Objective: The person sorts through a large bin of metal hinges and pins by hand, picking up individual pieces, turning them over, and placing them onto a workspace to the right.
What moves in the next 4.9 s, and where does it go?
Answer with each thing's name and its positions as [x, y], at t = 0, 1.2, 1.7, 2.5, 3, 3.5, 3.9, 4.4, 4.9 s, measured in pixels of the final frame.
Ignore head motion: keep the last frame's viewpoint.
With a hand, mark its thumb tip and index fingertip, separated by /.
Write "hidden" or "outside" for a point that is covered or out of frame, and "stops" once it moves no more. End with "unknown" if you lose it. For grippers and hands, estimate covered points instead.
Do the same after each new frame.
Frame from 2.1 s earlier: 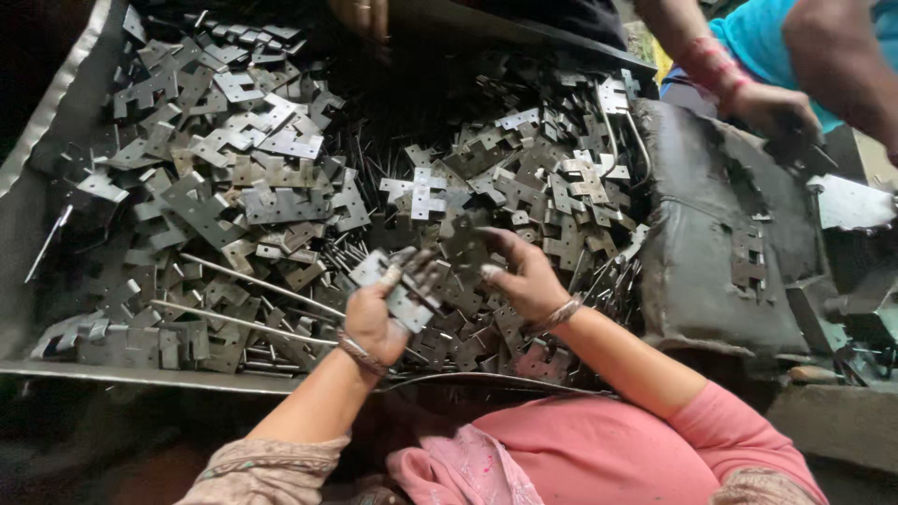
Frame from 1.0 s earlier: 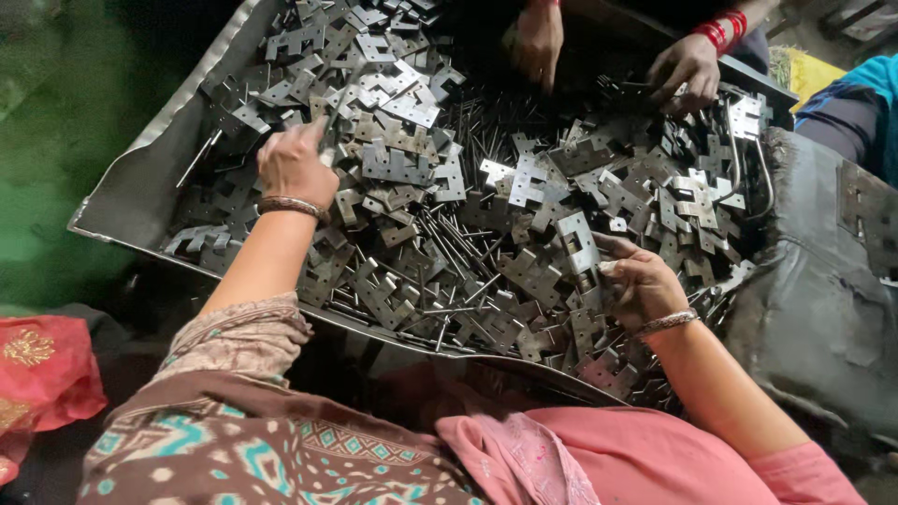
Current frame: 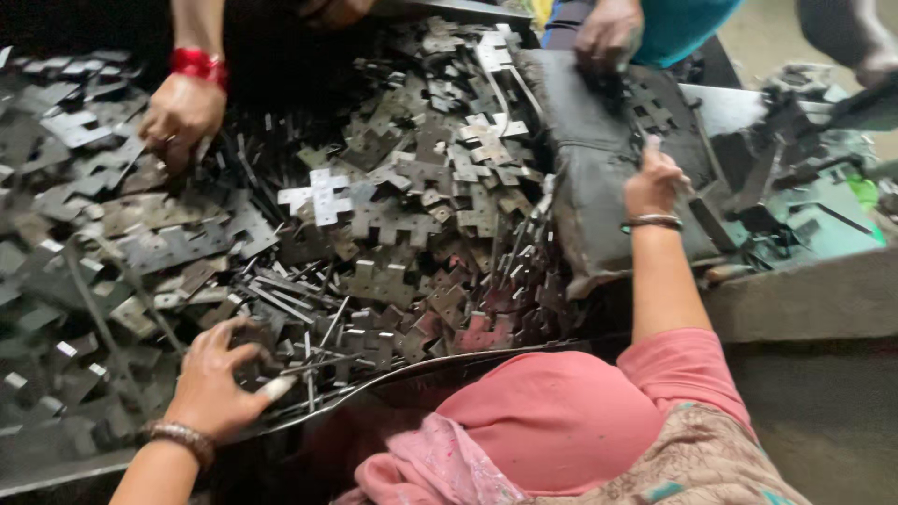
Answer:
silver hinge leaf: [641, 147] [619, 211] hidden hidden hidden hidden hidden hidden hidden
dark hinge leaf: [645, 154] [624, 216] hidden hidden hidden hidden hidden hidden hidden
silver hinge leaf: [257, 358] [232, 350] [150, 387] [309, 285] [614, 137] [585, 191] [585, 191] hidden hidden
dark hinge leaf: hidden [412, 320] [382, 275] [318, 295] [619, 144] [589, 196] [589, 196] hidden hidden
silver hinge leaf: hidden hidden hidden hidden [250, 347] [144, 322] [289, 350] [125, 365] [272, 344]
dark hinge leaf: hidden hidden hidden hidden hidden [367, 287] [366, 290] [369, 253] [308, 336]
left hand: [286, 382]/[266, 361] [263, 352]/[249, 345] [213, 326]/[215, 308] [257, 396]/[255, 345] [268, 362]/[249, 336] [219, 319]/[201, 302] [298, 372]/[300, 353] [165, 311]/[170, 302] [267, 303]/[297, 298]
right hand: [649, 166]/[652, 129] [456, 310]/[437, 295] [427, 263]/[418, 246] [382, 265]/[353, 249] [622, 161]/[628, 132] [411, 310]/[378, 269] [409, 323]/[386, 298] [407, 258]/[404, 229] [337, 360]/[308, 331]

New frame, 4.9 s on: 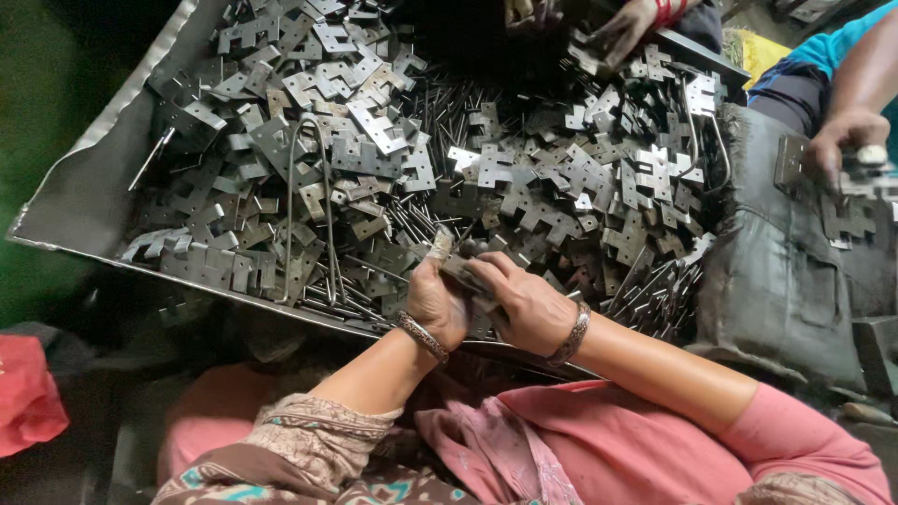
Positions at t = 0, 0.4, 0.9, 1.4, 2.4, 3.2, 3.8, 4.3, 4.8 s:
silver hinge leaf: [456, 267] [519, 232] [798, 212] [799, 258] hidden hidden hidden hidden hidden
dark hinge leaf: [471, 276] [534, 232] [803, 219] [811, 265] hidden hidden hidden hidden hidden
silver hinge leaf: hidden hidden [414, 295] [374, 212] [353, 230] [524, 249] [843, 234] [817, 274] [817, 274]
dark hinge leaf: hidden hidden hidden hidden [571, 242] [539, 257] [847, 243] [829, 282] [829, 282]
silver hinge leaf: hidden hidden hidden hidden hidden hidden [420, 260] [429, 255] [425, 194]
left hand: [435, 236]/[459, 243] [439, 341]/[444, 287] [391, 298]/[402, 239] [378, 227]/[387, 204] [363, 212]/[362, 199] [406, 300]/[391, 279] [388, 304]/[392, 283] [411, 247]/[402, 232] [437, 218]/[428, 203]
right hand: [478, 308]/[468, 272] [565, 252]/[542, 223] [791, 242]/[809, 214] [629, 243]/[635, 214] [582, 250]/[573, 225] [553, 259]/[542, 231] [817, 264]/[844, 231] [551, 266]/[548, 228] [525, 272]/[510, 225]

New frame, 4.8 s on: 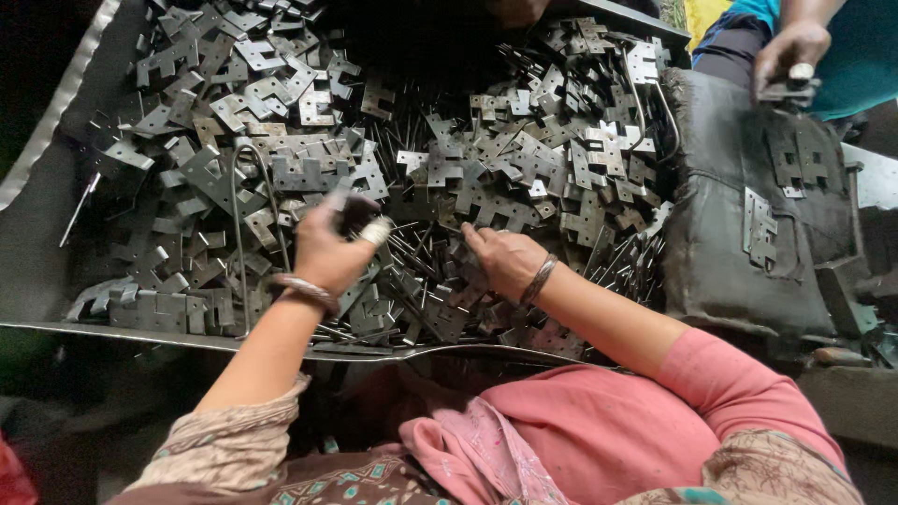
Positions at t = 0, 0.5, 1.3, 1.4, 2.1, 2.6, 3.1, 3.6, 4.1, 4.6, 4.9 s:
silver hinge leaf: [351, 210] [374, 244] [491, 217] [569, 177] [740, 232] [740, 232] [740, 232] [740, 232] hidden hidden hidden
dark hinge leaf: [467, 257] [521, 236] [505, 220] [583, 181] [750, 235] [750, 235] [750, 235] [750, 235] hidden hidden hidden
silver hinge leaf: hidden hidden hidden hidden [319, 237] [401, 281] [324, 259] [413, 298] [689, 181] [767, 250] [767, 250]
dark hinge leaf: hidden hidden hidden hidden hidden [489, 235] [555, 195] [428, 304] [698, 186] [785, 255] [785, 255]
left hand: [382, 227]/[371, 214] [389, 259]/[387, 246] [418, 269]/[392, 217] [382, 260]/[365, 213] [281, 207]/[308, 195] [382, 279]/[391, 268] [331, 233]/[343, 227] [399, 273]/[434, 272] [361, 289]/[393, 237] [375, 295]/[405, 279] [365, 246]/[370, 228]
right hand: [484, 267]/[463, 222] [533, 228]/[517, 210] [533, 230]/[520, 193] [597, 208]/[597, 166] [654, 206]/[665, 166] [526, 247]/[492, 209] [573, 197]/[576, 176] [441, 331]/[418, 271] [694, 219]/[708, 179] [617, 229]/[628, 198] [567, 249]/[566, 237]

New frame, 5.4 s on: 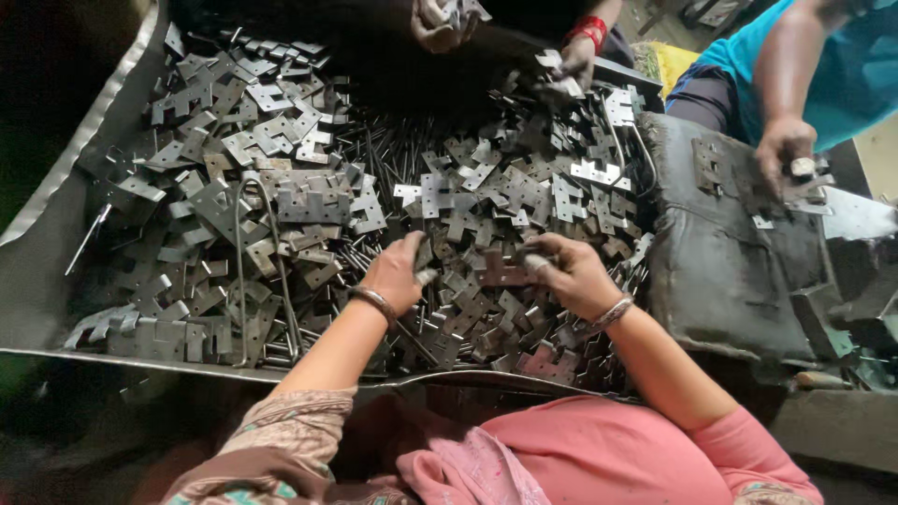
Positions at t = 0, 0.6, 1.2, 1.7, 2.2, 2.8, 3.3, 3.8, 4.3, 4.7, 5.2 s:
silver hinge leaf: [422, 255] [425, 266] [443, 288] [554, 240] [640, 244] [728, 249] stops
dark hinge leaf: [502, 269] [532, 275] [471, 267] [564, 253] [651, 252] [738, 251] stops
silver hinge leaf: hidden hidden hidden hidden hidden hidden hidden [385, 322] [341, 306] [395, 297] [570, 193]
dark hinge leaf: hidden hidden hidden hidden hidden hidden hidden [483, 274] [478, 256] [408, 301] [581, 200]
left hand: [428, 270]/[417, 233] [415, 285]/[418, 251] [459, 286]/[459, 266] [397, 324]/[375, 278] [385, 341]/[393, 307] [366, 306]/[384, 315] [370, 290]/[374, 268] [375, 337]/[384, 319] [353, 281]/[367, 262] [390, 279]/[425, 268] [373, 334]/[347, 301]
right hand: [534, 260]/[525, 248] [543, 262]/[539, 246] [490, 271]/[482, 227] [574, 250]/[565, 221] [686, 222]/[691, 198] [478, 285]/[458, 276] [495, 267]/[491, 265] [499, 312]/[471, 276] [494, 271]/[491, 255] [442, 322]/[406, 281] [585, 217]/[580, 183]

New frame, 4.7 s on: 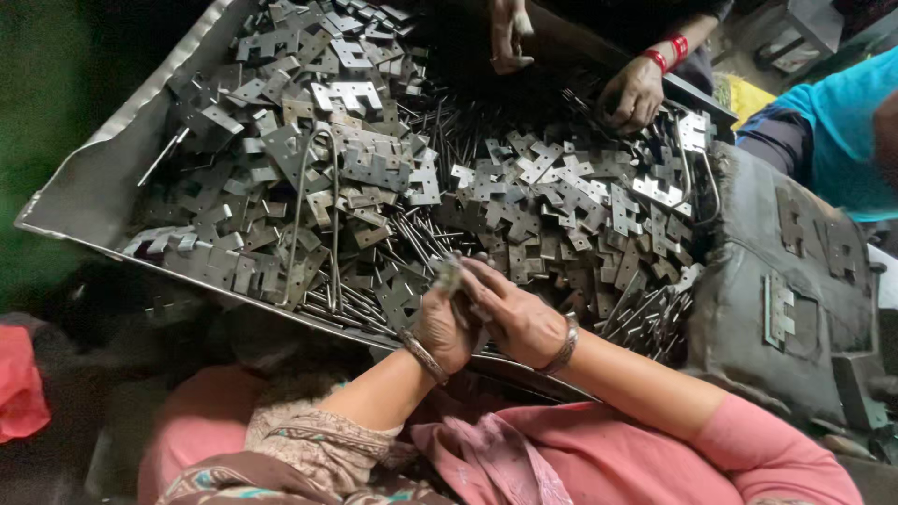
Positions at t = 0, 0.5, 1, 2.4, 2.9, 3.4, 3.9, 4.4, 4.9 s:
silver hinge leaf: [453, 281] [639, 218] [826, 300] [807, 312] [807, 312] [807, 312] [807, 312] hidden hidden
dark hinge leaf: [467, 288] [650, 226] [829, 307] [820, 319] [820, 319] [820, 319] [820, 319] hidden hidden
silver hinge leaf: hidden hidden hidden [461, 282] [525, 256] [885, 300] [854, 317] hidden hidden
dark hinge leaf: hidden hidden hidden [578, 253] [535, 266] [885, 310] [862, 325] hidden hidden
silver hinge leaf: hidden hidden hidden hidden hidden hidden hidden [417, 201] [458, 271]
dark hinge leaf: hidden hidden hidden hidden hidden hidden hidden [551, 320] [613, 250]
left hand: [446, 263]/[479, 260] [408, 312]/[389, 275] [443, 330]/[453, 292] [458, 288]/[470, 273] [513, 252]/[537, 262] [477, 352]/[501, 334] [503, 299]/[538, 285] [422, 228]/[425, 184] [431, 278]/[430, 276]
right hand: [485, 315]/[463, 268] [643, 244]/[645, 209] [816, 316]/[821, 294] [589, 276]/[587, 247] [530, 293]/[520, 245] [848, 326]/[884, 307] [657, 260]/[660, 234] [560, 336]/[550, 315] [618, 270]/[611, 247]

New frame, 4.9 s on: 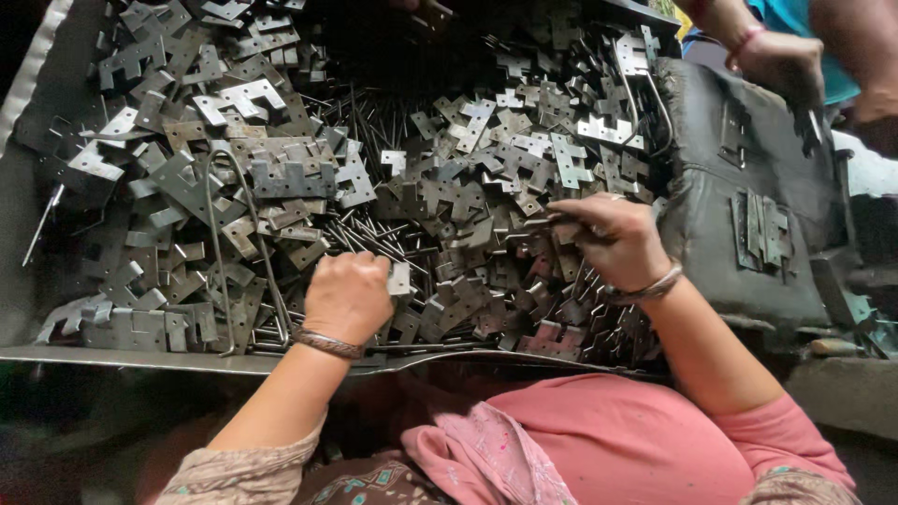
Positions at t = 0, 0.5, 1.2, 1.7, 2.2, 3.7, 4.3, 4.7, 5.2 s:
silver hinge leaf: [396, 278] [405, 293] [753, 169] [727, 215] hidden hidden hidden hidden hidden
dark hinge leaf: [544, 227] [472, 239] [758, 176] [740, 220] hidden hidden hidden hidden hidden
silver hinge leaf: hidden hidden hidden [414, 321] [345, 269] [589, 208] [751, 237] [751, 237] hidden
dark hinge leaf: hidden hidden hidden hidden [443, 267] [599, 225] [766, 242] [766, 242] hidden
silver hinge leaf: hidden hidden hidden hidden hidden [386, 300] [414, 302] [303, 226] [383, 269]
dark hinge leaf: hidden hidden hidden hidden hidden hidden hidden [457, 241] [532, 214]
left hand: [378, 285]/[377, 283] [397, 257]/[415, 246] [367, 326]/[363, 270] [395, 329]/[412, 306] [365, 285]/[366, 257] [374, 325]/[399, 263] [407, 324]/[412, 292] [311, 234]/[324, 209] [361, 276]/[362, 260]
right hand: [565, 236]/[551, 214] [480, 256]/[470, 207] [728, 195]/[748, 143] [530, 246]/[504, 215] [464, 261]/[429, 243] [590, 226]/[582, 202] [640, 205]/[646, 184] [486, 251]/[454, 238] [527, 212]/[515, 197]

